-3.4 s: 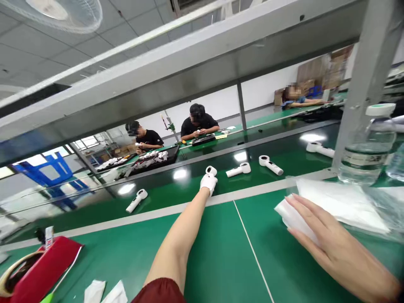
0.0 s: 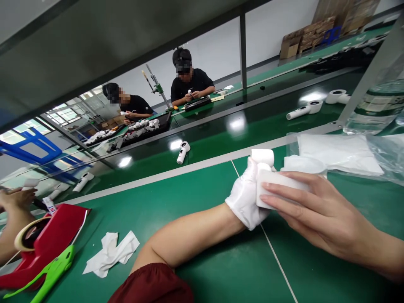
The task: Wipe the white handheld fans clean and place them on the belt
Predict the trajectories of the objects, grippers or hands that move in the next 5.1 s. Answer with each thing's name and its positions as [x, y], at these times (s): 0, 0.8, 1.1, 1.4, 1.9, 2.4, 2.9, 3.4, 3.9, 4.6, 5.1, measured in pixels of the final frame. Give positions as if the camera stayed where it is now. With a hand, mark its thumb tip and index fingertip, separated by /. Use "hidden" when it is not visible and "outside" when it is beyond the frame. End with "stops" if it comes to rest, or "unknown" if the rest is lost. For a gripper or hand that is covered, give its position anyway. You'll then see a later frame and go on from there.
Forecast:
white cleaning sponge: [279, 189] [285, 197] [287, 196] [293, 190] [296, 186] [324, 178] [301, 160] [313, 156] [331, 161] [284, 170] [329, 163]
white handheld fan: hidden hidden hidden hidden hidden [310, 182] [328, 190] [335, 200] [306, 168] hidden hidden
left hand: [249, 157]/[272, 172] [259, 157]/[276, 175] unknown
right hand: [288, 208]/[268, 196] [293, 215]/[268, 210] [295, 215]/[272, 208] [299, 208]/[275, 202] [301, 203]/[282, 197] [306, 185]/[293, 151] [298, 193]/[296, 175] [316, 201]/[314, 181] [310, 181]/[302, 156] [286, 206]/[276, 175] [307, 183]/[303, 183]

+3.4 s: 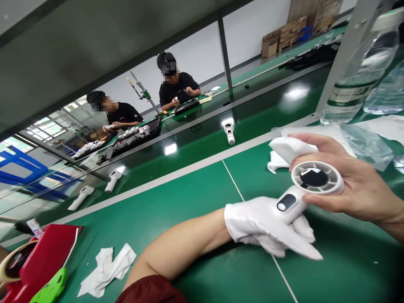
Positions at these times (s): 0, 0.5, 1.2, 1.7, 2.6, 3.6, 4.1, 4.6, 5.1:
white cleaning sponge: [290, 150] [308, 152] [268, 165] [305, 154] [312, 150] [289, 165] [281, 170] [282, 166] [295, 153]
white handheld fan: [303, 190] [277, 163] hidden hidden hidden [214, 134] [222, 126] stops
white handheld fan: [114, 180] [114, 180] [114, 180] [114, 180] [114, 180] [114, 180] [114, 180] [182, 144] [238, 163]
left hand: [330, 263]/[308, 242] [305, 195]/[300, 193] [306, 202]/[290, 202] unknown
right hand: [296, 191]/[293, 173] [291, 173]/[283, 150] [274, 199]/[261, 170] [289, 175]/[285, 175] [289, 176]/[288, 173] unknown

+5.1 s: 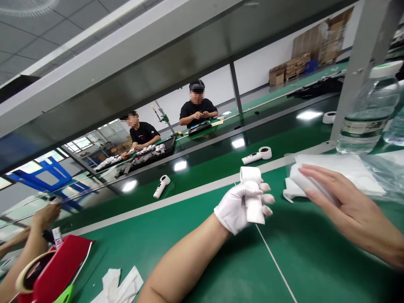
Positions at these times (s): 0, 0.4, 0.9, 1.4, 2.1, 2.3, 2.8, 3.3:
white cleaning sponge: [311, 183] [302, 194] [301, 187] [290, 189] [302, 190] [288, 199] [288, 209] [286, 217]
white handheld fan: [253, 194] [277, 214] [281, 216] [278, 206] [267, 210] [260, 209] [247, 202] [249, 198]
left hand: [260, 193]/[264, 181] [292, 214]/[291, 225] [310, 230]/[296, 229] [263, 199]/[263, 203] [265, 180]/[290, 209] [256, 177]/[282, 198] [255, 178]/[265, 188] [250, 179]/[267, 189]
right hand: [309, 194]/[299, 170] [303, 212]/[292, 198] [309, 208]/[294, 190] [304, 208]/[284, 188] [304, 204]/[291, 181] [292, 217]/[274, 199] [296, 230]/[275, 217] [295, 234]/[275, 222]

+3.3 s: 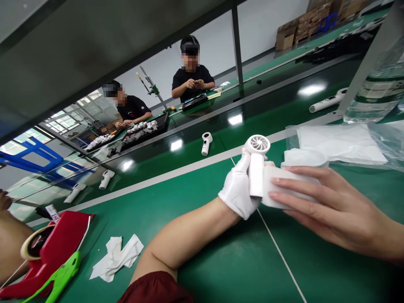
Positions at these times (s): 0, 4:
white handheld fan: [257, 165] [375, 209]
left hand: [249, 151]/[267, 160] outside/[387, 174]
right hand: [291, 203]/[274, 193] [315, 181]/[295, 159]

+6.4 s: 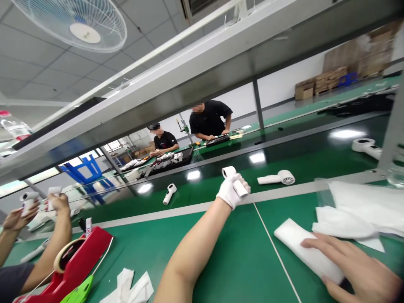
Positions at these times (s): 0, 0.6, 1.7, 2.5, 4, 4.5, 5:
white cleaning sponge: [306, 249] [368, 217] [361, 230] [366, 222] [341, 237] [365, 222] [329, 256]
white handheld fan: [235, 181] [343, 243] [341, 244] [340, 243] hidden [329, 243] [297, 232]
left hand: [241, 174]/[243, 179] [328, 239]/[328, 226] [342, 249]/[331, 242] [347, 257]/[339, 254] [288, 220]/[290, 226] [359, 253]/[339, 254] [288, 196]/[312, 221]
right hand: [316, 267]/[301, 244] [371, 240]/[350, 201] [367, 223]/[355, 188] [369, 244]/[337, 216] [350, 256]/[320, 235] [365, 238]/[344, 209] [333, 278]/[303, 252]

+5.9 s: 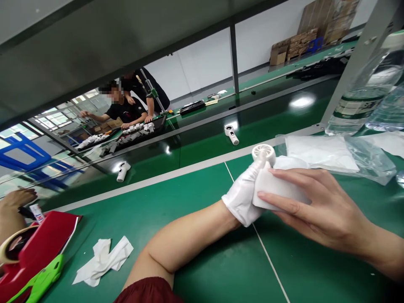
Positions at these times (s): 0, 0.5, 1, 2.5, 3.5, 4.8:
white cleaning sponge: [278, 191] [282, 186] [311, 157] [282, 162] [324, 156] [307, 160]
white handheld fan: [263, 163] [255, 162] [251, 156] hidden [316, 210] [254, 160]
left hand: [265, 155]/[282, 168] [248, 152]/[272, 158] [283, 166]/[267, 161] [316, 215]/[318, 192] [339, 220]/[313, 171] [253, 142]/[260, 147]
right hand: [283, 203]/[265, 196] [285, 197]/[267, 191] [304, 172]/[296, 154] [279, 207]/[277, 188] [304, 180]/[296, 175] [296, 178]/[298, 156]

